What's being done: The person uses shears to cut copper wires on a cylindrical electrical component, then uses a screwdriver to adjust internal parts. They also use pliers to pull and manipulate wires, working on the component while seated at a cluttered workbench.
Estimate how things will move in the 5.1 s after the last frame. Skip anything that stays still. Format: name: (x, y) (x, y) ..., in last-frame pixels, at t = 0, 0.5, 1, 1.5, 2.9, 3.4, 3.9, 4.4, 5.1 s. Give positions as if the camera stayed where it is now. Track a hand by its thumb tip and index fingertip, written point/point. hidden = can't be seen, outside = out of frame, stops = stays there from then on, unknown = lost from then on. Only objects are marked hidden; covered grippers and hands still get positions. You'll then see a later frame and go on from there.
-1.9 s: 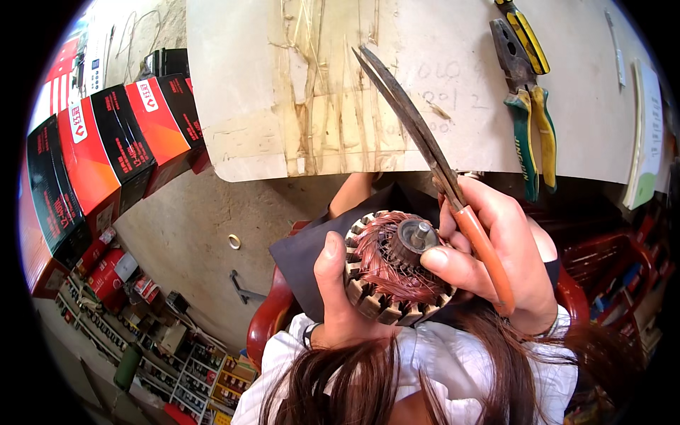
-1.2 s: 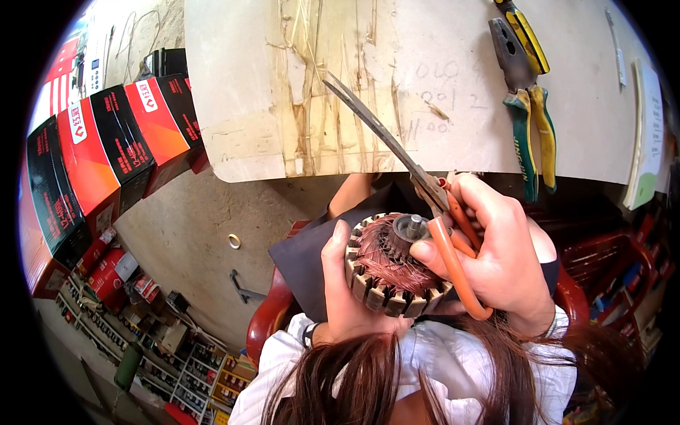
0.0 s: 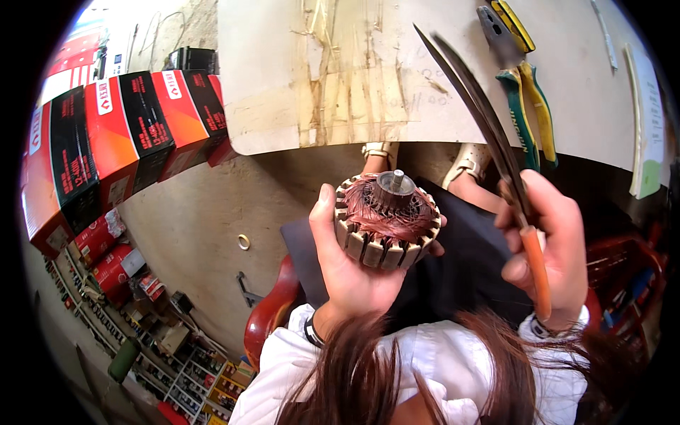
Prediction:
orange-handled shears: (513, 183) (512, 198) (509, 195) (509, 193) (509, 193) (517, 197) (514, 197) (519, 201) (505, 208)
left hand: (325, 186)/(390, 161) (325, 188)/(396, 176) (332, 194)/(400, 189) (336, 190)/(385, 177) (338, 187)/(402, 189) (349, 189)/(407, 196) (342, 187)/(406, 193) (345, 191)/(404, 195) (331, 188)/(413, 198)
right hand: (485, 273)/(505, 205) (530, 184)/(554, 167) (547, 171)/(557, 161) (558, 176)/(550, 156) (559, 176)/(553, 165) (553, 179)/(561, 170) (544, 180)/(555, 170) (543, 180)/(563, 174) (517, 203)/(549, 185)

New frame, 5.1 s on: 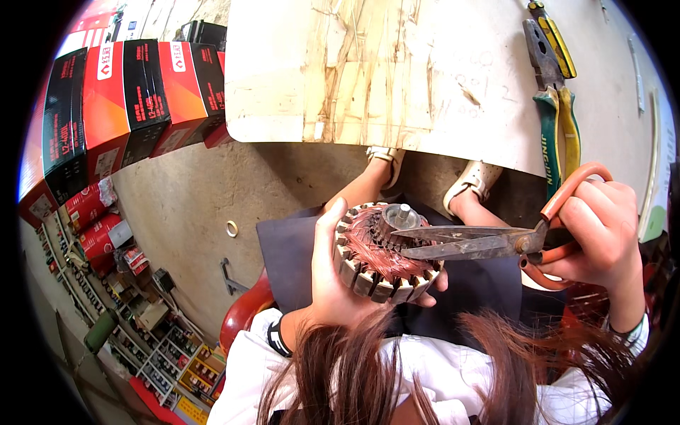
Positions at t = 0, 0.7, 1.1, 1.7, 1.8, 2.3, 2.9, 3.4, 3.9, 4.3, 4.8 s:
copper-wound motor rotor: (387, 252) (384, 240) (374, 235) (373, 235) (376, 235) (374, 231) (365, 231) (364, 235) (368, 232) (387, 239) (375, 239)
orange-handled shears: (518, 241) (514, 245) (496, 265) (503, 280) (508, 282) (511, 288) (503, 288) (484, 280) (489, 276) (475, 265) (504, 285)
left hand: (331, 193)/(421, 216) (328, 198)/(380, 178) (315, 195)/(380, 171) (317, 202)/(377, 173) (324, 201)/(375, 174) (318, 208)/(381, 185) (350, 237)/(361, 178) (290, 210)/(366, 187) (300, 201)/(371, 188) (331, 195)/(402, 199) (316, 188)/(393, 180)
right hand: (532, 238)/(569, 224) (520, 314)/(543, 262) (549, 289)/(527, 318) (562, 262)/(520, 312) (577, 253)/(529, 311) (568, 272)/(532, 317) (535, 291)/(517, 319) (528, 309)/(512, 307) (541, 273)/(529, 311) (509, 298)/(511, 298) (572, 293)/(517, 325)

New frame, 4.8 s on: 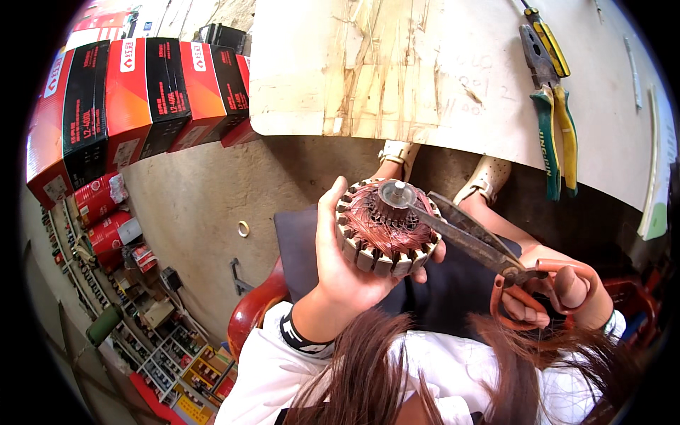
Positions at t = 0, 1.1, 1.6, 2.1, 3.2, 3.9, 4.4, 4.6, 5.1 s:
copper-wound motor rotor: (388, 226) (396, 231) (398, 233) (400, 232) (395, 221) (372, 227) (357, 215) (369, 217) (416, 156)
orange-handled shears: (509, 269) (511, 197) (501, 191) (500, 187) (487, 169) (478, 82) (449, 52) (437, 44) (409, 46)
left hand: (334, 178)/(405, 173) (345, 178)/(413, 164) (346, 179)/(418, 175) (342, 180)/(432, 189) (334, 184)/(417, 190) (314, 188)/(390, 193) (295, 180)/(381, 177) (303, 180)/(391, 177) (336, 117)/(424, 104)
right hand: (573, 270)/(523, 313) (514, 254)/(513, 248) (524, 237)/(510, 236) (512, 229)/(509, 232) (481, 206)/(489, 204) (483, 131)/(497, 92) (463, 82)/(477, 57) (462, 78)/(480, 61) (464, 75)/(405, 99)

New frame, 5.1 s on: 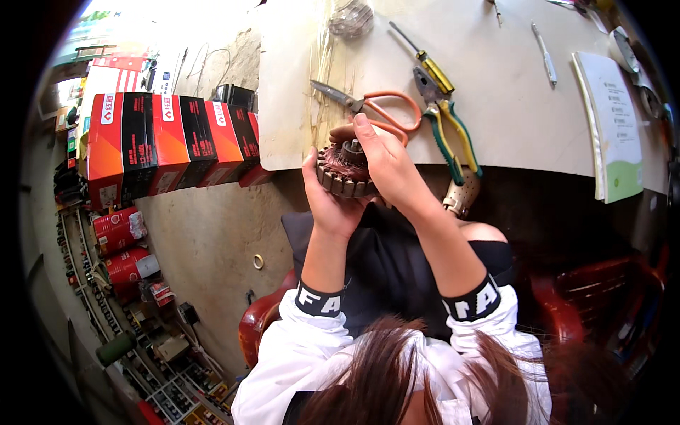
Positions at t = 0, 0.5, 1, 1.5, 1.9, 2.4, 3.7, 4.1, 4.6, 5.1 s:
copper-wound motor rotor: (346, 169) (368, 130) (385, 115) (382, 128) (381, 129) (463, 93) (313, 126) (316, 124) (335, 122) (374, 141)
left hand: (304, 153)/(351, 139) (314, 111)/(362, 103) (367, 132)/(361, 103) (361, 135)/(359, 126) (317, 123)/(325, 114) (372, 155)/(387, 151) (257, 156)/(313, 102) (264, 154)/(323, 103) (285, 146)/(345, 124) (322, 152)/(375, 118)
right hand: (352, 120)/(337, 139) (353, 167)/(378, 94) (365, 146)/(404, 75) (362, 157)/(388, 96) (361, 159)/(390, 100) (436, 101)/(454, 83) (345, 173)/(341, 183) (344, 164)/(331, 166) (356, 149)/(340, 154) (408, 145)/(391, 151)

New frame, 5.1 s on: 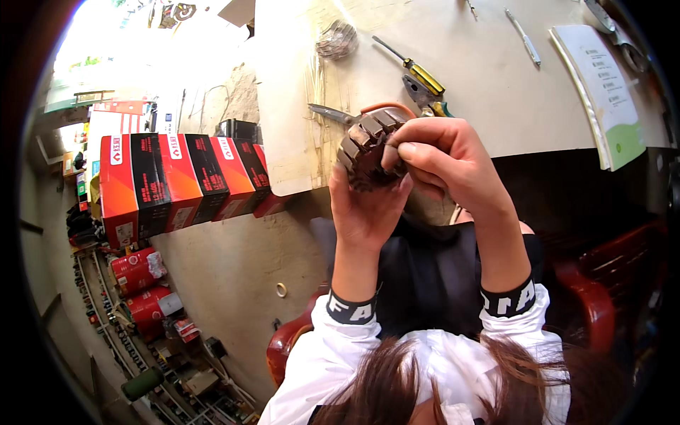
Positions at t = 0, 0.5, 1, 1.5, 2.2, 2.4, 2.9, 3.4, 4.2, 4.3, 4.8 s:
copper-wound motor rotor: (372, 152) (386, 169) (392, 173) (385, 176) (396, 158) (392, 163) (372, 189) (352, 190) stops
yellow and black screwdriver: (411, 66) (411, 66) (411, 66) (411, 66) (411, 66) (411, 66) (429, 73) (412, 111) (408, 134) (410, 136) (413, 143)
left hand: (324, 170)/(370, 131) (338, 170)/(391, 141) (339, 171)/(389, 146) (328, 168)/(389, 139) (364, 149)/(390, 135) (348, 152)/(378, 135) (332, 171)/(371, 155) (322, 176)/(351, 165) (325, 175)/(348, 168) stops
right hand: (403, 149)/(388, 158) (405, 168)/(391, 178) (408, 193)/(396, 195) (421, 145)/(423, 130) (399, 132)/(409, 121) (427, 72)/(433, 74) (446, 84)/(456, 75) (427, 105)/(432, 97) (421, 136)/(422, 119) (425, 142)/(419, 124) (434, 149)/(416, 129)

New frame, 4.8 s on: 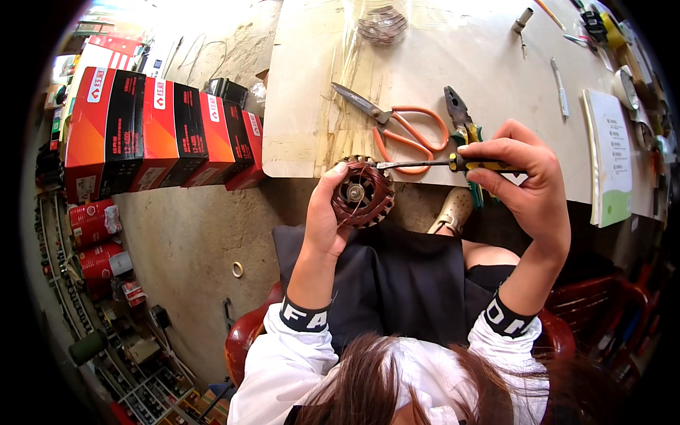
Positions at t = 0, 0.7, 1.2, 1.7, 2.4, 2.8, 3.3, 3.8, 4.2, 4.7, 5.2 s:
copper-wound motor rotor: (361, 192) (331, 184) (317, 181) (304, 182) (285, 176) (303, 187) (286, 196) (274, 201) (270, 203) (255, 207) (249, 210)
yellow and black screwdriver: (459, 163) (415, 171) (401, 174) (376, 181) (361, 173) (353, 147) (312, 164) (304, 162) (303, 177) (292, 186) (287, 191)
left hand: (338, 166)/(361, 165) (296, 156)/(330, 157) (278, 156)/(309, 152) (267, 162)/(294, 156) (245, 165)/(270, 151) (255, 173)/(284, 160) (248, 191)/(273, 172) (231, 200)/(258, 176) (225, 202)/(253, 177) (235, 215)/(243, 186) (228, 223)/(237, 190)
right hand: (476, 175)/(468, 150) (432, 189)/(413, 161) (409, 185)/(395, 164) (382, 195)/(372, 172) (370, 187)/(362, 157) (329, 170)/(334, 161) (303, 180)/(312, 165) (293, 181)/(302, 171) (280, 204)/(303, 197) (283, 206)/(294, 204) (278, 221)/(286, 217)

